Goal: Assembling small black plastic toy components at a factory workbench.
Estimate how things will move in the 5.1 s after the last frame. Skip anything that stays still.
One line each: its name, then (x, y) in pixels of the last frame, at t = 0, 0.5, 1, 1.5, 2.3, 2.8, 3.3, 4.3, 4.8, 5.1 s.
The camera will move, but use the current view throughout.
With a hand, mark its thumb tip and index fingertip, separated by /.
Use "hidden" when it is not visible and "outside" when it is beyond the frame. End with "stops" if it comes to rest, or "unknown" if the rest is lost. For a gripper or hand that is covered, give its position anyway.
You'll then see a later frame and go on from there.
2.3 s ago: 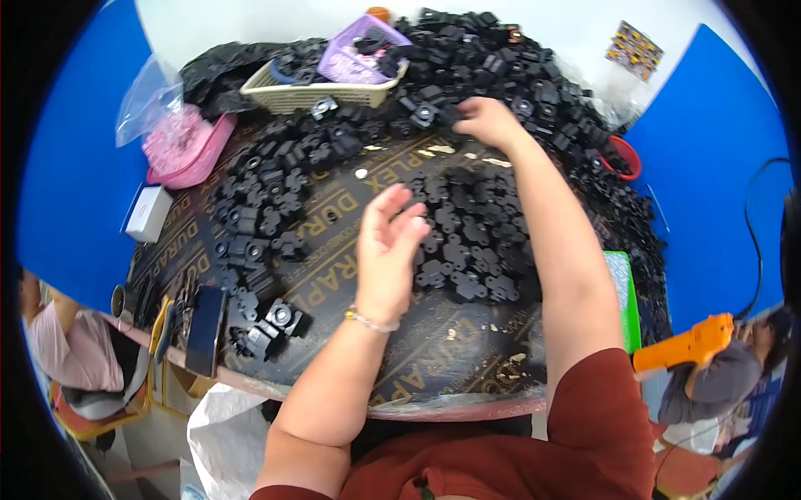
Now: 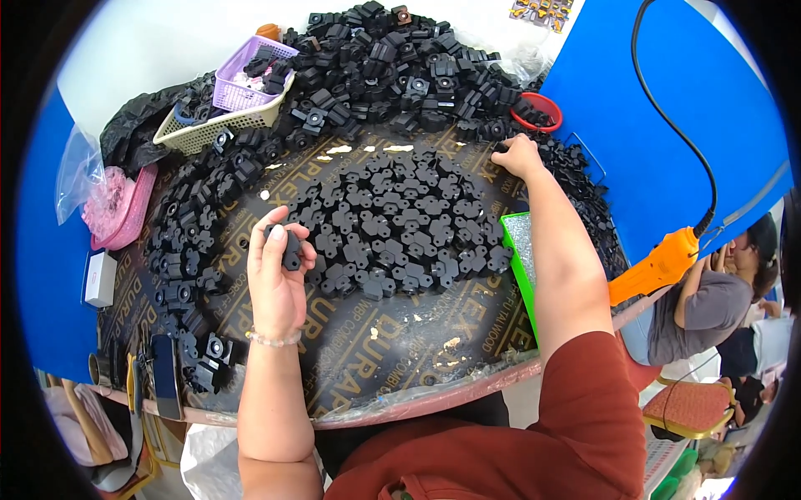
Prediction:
black plastic housing block: (292, 250) (281, 241) (285, 233) (277, 234) (348, 239) (367, 254) (374, 260) hidden hidden hidden
handful of small black plastic covers: (501, 140) (506, 141) (380, 371) stops
black plastic housing block: hidden hidden hidden hidden hidden hidden hidden hidden (212, 258) (246, 246)
left hand: (274, 228)/(285, 210) (269, 218)/(276, 204) (266, 215)/(274, 203) (262, 213)/(272, 203) (318, 229)/(339, 210) (352, 253)/(358, 224) (360, 257)/(366, 234) (275, 254)/(281, 202) (213, 278)/(221, 252) (255, 259)/(250, 240)
right hand: (493, 157)/(501, 148) (504, 121)/(500, 119) (401, 375)/(384, 347) (426, 353)/(413, 316) (404, 260)/(405, 247) (400, 256)/(392, 238) (396, 261)/(389, 235) (412, 250)/(413, 219) (415, 315)/(416, 303) (414, 320)/(412, 307)

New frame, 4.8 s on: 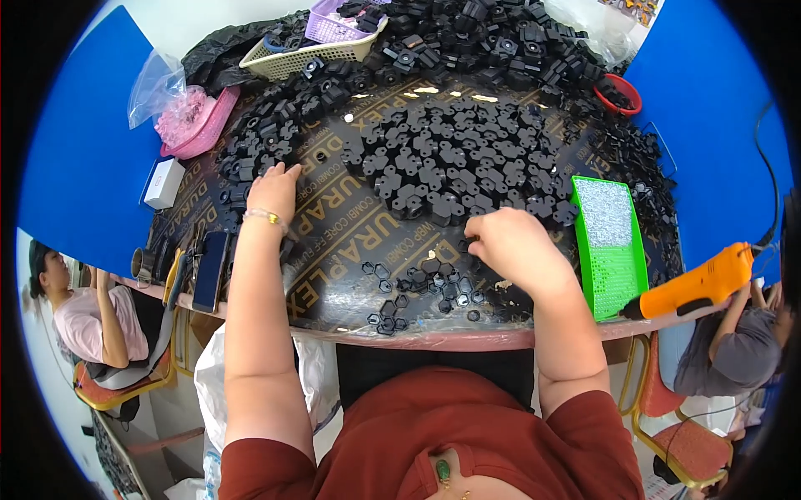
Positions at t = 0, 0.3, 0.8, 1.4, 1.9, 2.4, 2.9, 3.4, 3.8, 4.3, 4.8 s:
black plastic housing block: (288, 167) (325, 155) (404, 190) (410, 187) (423, 193) (383, 173) (359, 175) hidden hidden hidden hidden
small black plastic cover: hidden hidden (463, 186) (446, 198) (445, 194) hidden hidden hidden hidden hidden hidden
black plastic housing block: (275, 244) (275, 244) (275, 244) (275, 244) (275, 244) (275, 244) (275, 244) (275, 244) (279, 244) (360, 248) (372, 252)
small black plastic cover: hidden hidden hidden hidden hidden hidden hidden hidden hidden (424, 239) (403, 254)
left hand: (284, 186)/(297, 164) (332, 168)/(330, 150) (397, 189)/(399, 164) (397, 193)/(406, 166) (410, 202)/(414, 172) (385, 185)/(377, 150) (360, 196)/(353, 126) (287, 276)/(272, 231) (290, 254)/(280, 214) (382, 275)/(356, 223) (382, 276)/(368, 239)
right hand: (476, 250)/(479, 239) (474, 257)/(475, 244) (471, 198)/(471, 171) (456, 197)/(455, 177) (458, 195)/(452, 176) (443, 211)/(445, 189) (461, 198)/(461, 180) (443, 274)/(438, 249) (439, 276)/(438, 263) (432, 229)/(424, 214) (410, 246)/(406, 234)

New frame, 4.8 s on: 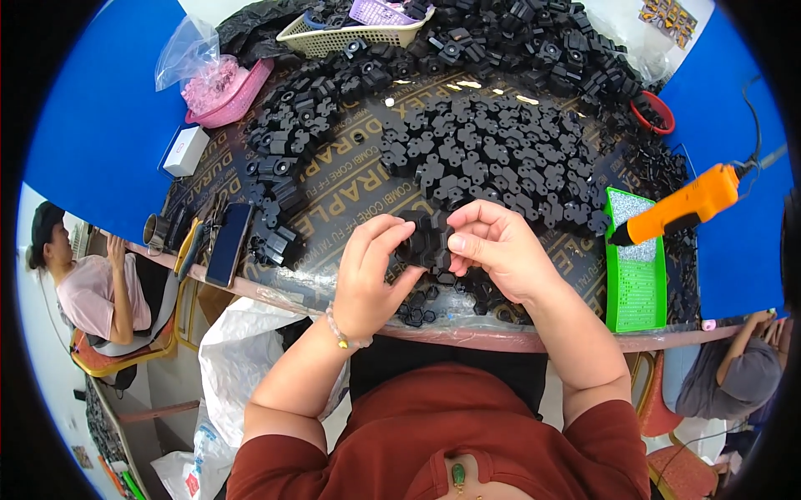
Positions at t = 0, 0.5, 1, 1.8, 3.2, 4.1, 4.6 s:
black plastic housing block: (417, 239) (432, 243) (449, 238) hidden hidden hidden hidden
small black plastic cover: (442, 244) (446, 238) (455, 230) hidden hidden hidden hidden
black plastic housing block: hidden hidden hidden hidden hidden (428, 208) (442, 228)
left hand: (415, 265)/(408, 225) (421, 268)/(423, 223) (428, 274)/(423, 203) (383, 190)/(370, 155) (317, 202)/(301, 160) (426, 223)/(424, 178) (438, 250)/(446, 198)
right hand: (451, 236)/(446, 225) (451, 247)/(429, 209) (450, 263)/(443, 192) (473, 227)/(473, 183) (445, 251)/(445, 227) (474, 222)/(459, 215) (461, 237)/(469, 206)

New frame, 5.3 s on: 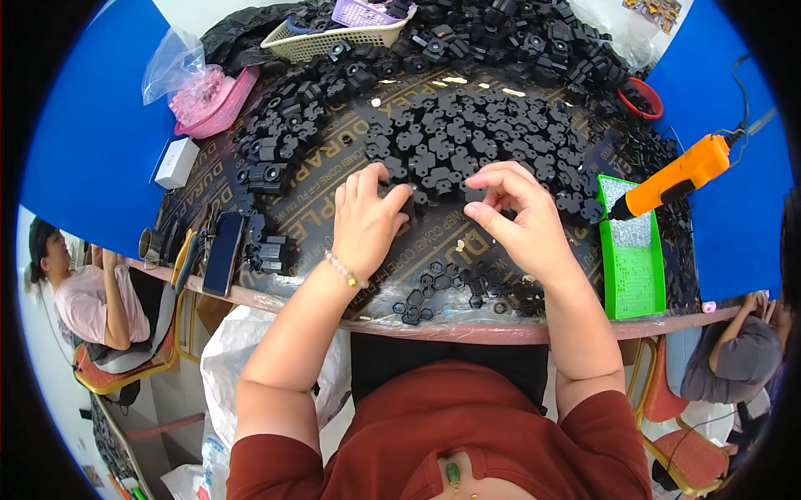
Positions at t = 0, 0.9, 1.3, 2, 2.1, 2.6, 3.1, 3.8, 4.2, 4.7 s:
black plastic housing block: (273, 255) (363, 199) (420, 192) (433, 210) (431, 219) (409, 200) hidden hidden hidden hidden
small black plastic cover: hidden hidden (473, 190) (454, 209) (442, 217) hidden hidden hidden hidden hidden
black plastic housing block: hidden hidden hidden hidden hidden hidden (262, 231) (426, 185) (431, 205) (443, 212)
small black plastic cover: hidden hidden hidden hidden hidden hidden hidden (470, 193) (451, 215) (460, 208)
left hand: (401, 220)/(408, 190) (365, 224)/(360, 178) (407, 208)/(419, 178) (426, 230)/(437, 192) (423, 234)/(440, 194) (406, 226)/(408, 189) (270, 250)/(262, 211) (398, 175)/(420, 159) (422, 201)/(433, 178) (430, 219)/(440, 185)
right hand: (472, 211)/(474, 188) (463, 269)/(456, 256) (476, 200)/(473, 180) (445, 229)/(449, 193) (439, 246)/(444, 209) (469, 218)/(475, 199) (457, 271)/(460, 256) (489, 204)/(478, 189) (472, 224)/(457, 214) (466, 222)/(469, 171)

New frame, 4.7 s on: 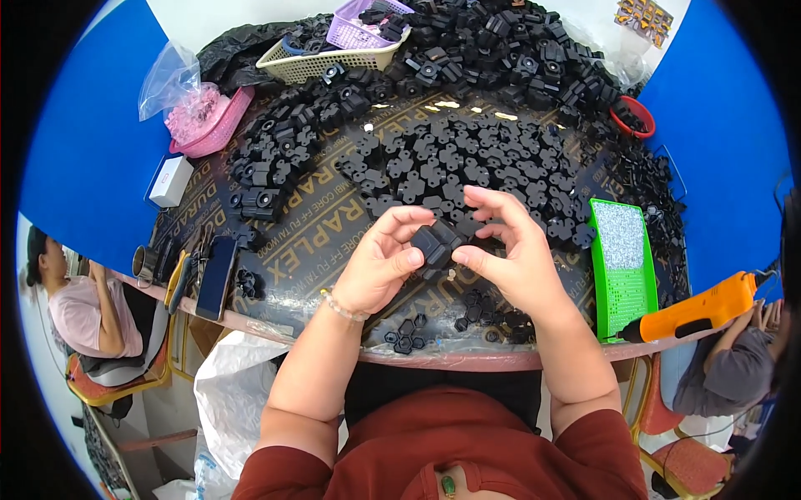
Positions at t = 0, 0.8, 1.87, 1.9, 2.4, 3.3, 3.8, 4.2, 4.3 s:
black plastic housing block: hidden hidden (394, 228) (399, 231) (401, 242) (415, 248) (449, 270) (468, 258) (469, 258)
small black plastic cover: hidden hidden (470, 233) (470, 232) (453, 220) (437, 248) hidden hidden hidden
left hand: (422, 252)/(432, 216) (423, 263)/(434, 244) (356, 224)/(384, 198) (365, 225)/(392, 198) (427, 262)/(390, 208) (433, 277)/(398, 217) (450, 300)/(440, 255) (290, 208)/(277, 174) (275, 217)/(265, 182)
right hand: (458, 254)/(461, 203) (474, 245)/(472, 206) (472, 248)/(465, 230) (474, 243)/(467, 227) (473, 231)/(465, 218) (449, 260)/(443, 248) (447, 294)/(440, 248) (473, 274)/(474, 239) (472, 275)/(473, 239)

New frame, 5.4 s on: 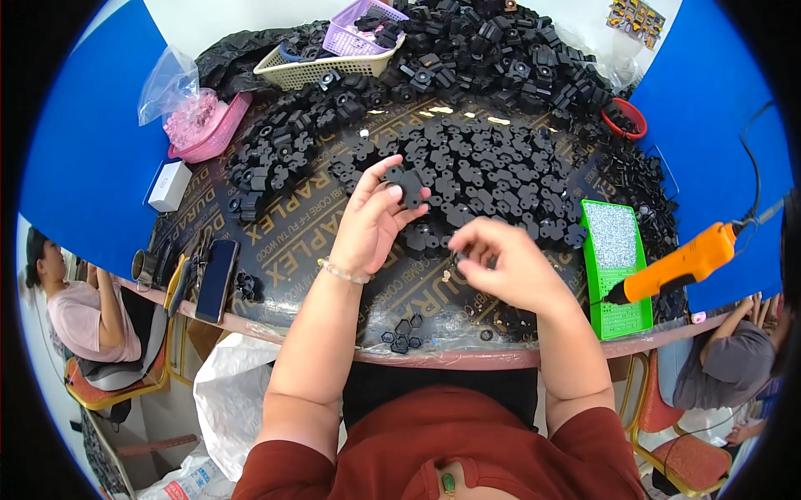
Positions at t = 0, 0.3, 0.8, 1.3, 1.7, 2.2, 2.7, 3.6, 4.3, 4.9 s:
black plastic housing block: (404, 186) (406, 198) (428, 211) (438, 221) (448, 230) (360, 191) (334, 206) hidden hidden hidden
small black plastic cover: (461, 260) (478, 216) (461, 232) (464, 236) (463, 231) hidden hidden hidden hidden hidden
black plastic housing block: hidden hidden hidden hidden hidden hidden hidden (278, 221) (432, 170) (433, 194)
small black plastic cover: hidden hidden hidden hidden hidden hidden hidden (409, 333) (492, 216) (473, 213)
left hand: (400, 188)/(399, 156) (397, 198)/(407, 161) (417, 207)/(430, 181) (431, 222)/(444, 191) (437, 233)/(450, 200) (358, 216)/(356, 173) (326, 220)/(336, 196) (279, 232)/(277, 207) (413, 170)/(429, 142) (420, 189)/(436, 169)
right hand: (466, 266)/(459, 251) (483, 225)/(480, 207) (473, 231)/(468, 203) (473, 236)/(466, 206) (469, 251)/(469, 215) (478, 234)/(478, 198) (474, 235)/(470, 208) (425, 339)/(415, 323) (484, 226)/(483, 211) (492, 224)/(492, 207)

